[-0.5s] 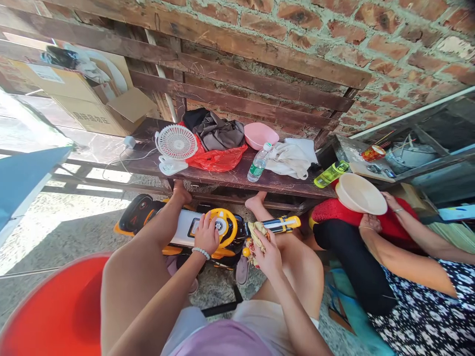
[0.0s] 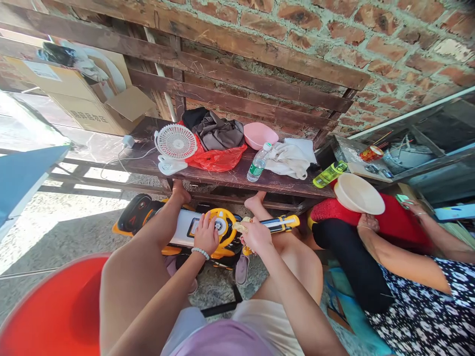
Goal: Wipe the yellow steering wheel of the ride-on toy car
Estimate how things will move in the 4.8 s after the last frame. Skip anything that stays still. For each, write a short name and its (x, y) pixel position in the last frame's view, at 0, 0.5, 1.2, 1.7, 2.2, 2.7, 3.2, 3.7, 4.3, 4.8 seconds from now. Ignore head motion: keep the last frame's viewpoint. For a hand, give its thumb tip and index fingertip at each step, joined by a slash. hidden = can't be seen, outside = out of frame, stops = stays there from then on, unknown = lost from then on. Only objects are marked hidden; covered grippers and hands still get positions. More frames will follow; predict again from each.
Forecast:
pale yellow cloth: (243, 228) (252, 219) (254, 228) (263, 231) (210, 217) (220, 242) (210, 209) (219, 205) (231, 236) (224, 207)
left hand: (215, 229)/(216, 218) (215, 229)/(215, 218) (215, 230)/(216, 218) (216, 230)/(215, 217) (208, 227)/(206, 230) stops
right hand: (244, 229)/(241, 225) (256, 230)/(250, 215) (257, 238)/(250, 226) (265, 238)/(260, 226) (217, 219)/(211, 216) (224, 251)/(218, 242) (214, 224)/(206, 211) (216, 214)/(219, 207) (220, 247)/(228, 235) (224, 215)/(225, 206)

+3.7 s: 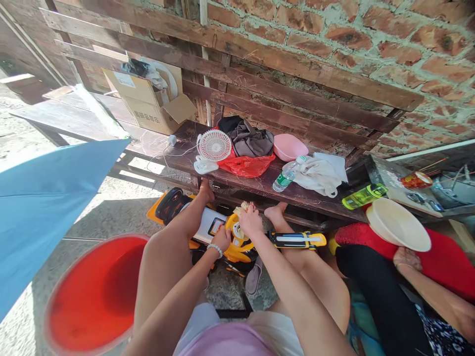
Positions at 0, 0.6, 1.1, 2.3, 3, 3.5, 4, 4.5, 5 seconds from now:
pale yellow cloth: (243, 209) (252, 241) (248, 211) (237, 241) (226, 238) (243, 211) (254, 228) (252, 243) (254, 215)
left hand: (231, 229)/(228, 232) (228, 227)/(228, 232) (231, 226)/(231, 231) (225, 223)/(228, 230) (218, 227)/(226, 227) (231, 229)/(229, 230) unknown
right hand: (240, 217)/(242, 210) (241, 250)/(249, 240) (249, 219)/(249, 211) (241, 254)/(238, 252) (230, 254)/(226, 241) (244, 227)/(237, 220) (249, 237)/(252, 231) (243, 253)/(246, 247) (254, 224)/(251, 221)

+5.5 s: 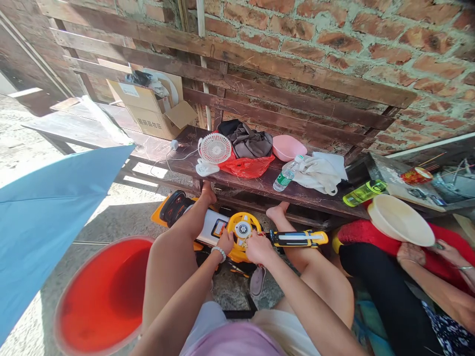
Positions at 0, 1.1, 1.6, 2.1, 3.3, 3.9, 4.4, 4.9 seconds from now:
pale yellow cloth: (256, 235) (246, 213) (243, 234) (241, 237) (250, 233) (240, 235) (238, 216) (242, 213)
right hand: (249, 250)/(247, 246) (239, 228)/(239, 224) (241, 249)/(236, 240) (242, 250)/(239, 249) (248, 242)/(250, 232) (238, 247)/(235, 238) (238, 230)/(234, 218) (239, 216)/(242, 210)

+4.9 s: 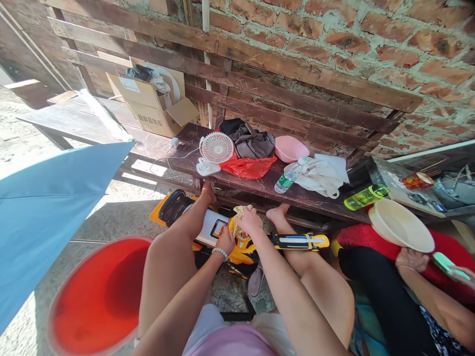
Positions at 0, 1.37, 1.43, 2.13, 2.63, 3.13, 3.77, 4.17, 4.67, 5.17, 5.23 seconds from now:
pale yellow cloth: (242, 214) (235, 217) (233, 220) (245, 240) (245, 212) (235, 242) (245, 214) (241, 218) (247, 245) (237, 231) (238, 220)
left hand: (232, 231)/(231, 230) (232, 229)/(234, 229) (232, 229)/(234, 228) (233, 229)/(234, 232) (228, 232)/(234, 235) (220, 230)/(230, 232) (235, 228)/(234, 230) (236, 231)/(234, 235) stops
right hand: (239, 217)/(242, 211) (238, 229)/(234, 214) (236, 229)/(230, 215) (242, 254)/(250, 236) (243, 225)/(245, 211) (236, 257)/(234, 254) (248, 233)/(240, 221) (244, 226)/(244, 215) (245, 254)/(252, 238) (237, 246)/(236, 224) (238, 238)/(237, 218)

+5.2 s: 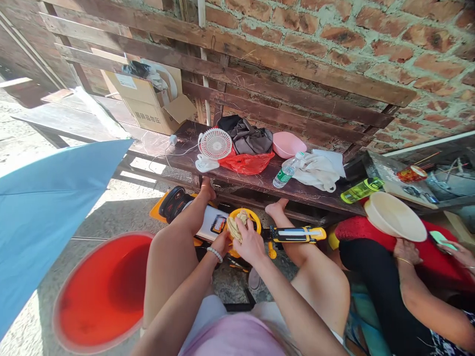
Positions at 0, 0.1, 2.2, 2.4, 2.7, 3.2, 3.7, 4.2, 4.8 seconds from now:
pale yellow cloth: (237, 224) (237, 215) (236, 242) (241, 233) (238, 211) (245, 252) (240, 222) (247, 214) (237, 241)
right hand: (237, 239)/(235, 218) (238, 232)/(236, 212) (236, 256)/(237, 238) (245, 233)/(244, 220) (237, 220)/(236, 211) (252, 265)/(244, 252) (241, 236)/(237, 219) (248, 219)/(250, 209) (236, 252)/(241, 234)

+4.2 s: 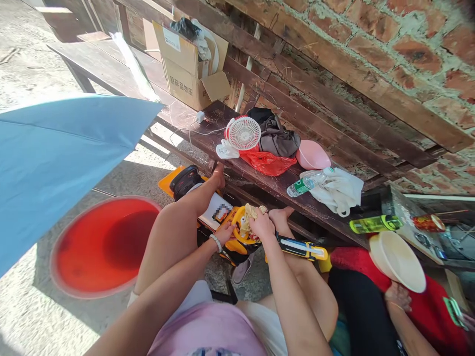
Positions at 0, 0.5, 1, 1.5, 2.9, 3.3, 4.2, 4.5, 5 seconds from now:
pale yellow cloth: (254, 213) (238, 236) (247, 222) (236, 230) (240, 236) (230, 240) (237, 229) (239, 228) (236, 237)
right hand: (254, 218)/(257, 208) (235, 246)/(244, 230) (250, 227)/(254, 212) (235, 246)/(236, 227) (236, 247)/(244, 230) (233, 245)/(235, 222) (241, 242)/(238, 225) (244, 236)/(244, 221) (236, 250)/(237, 229)

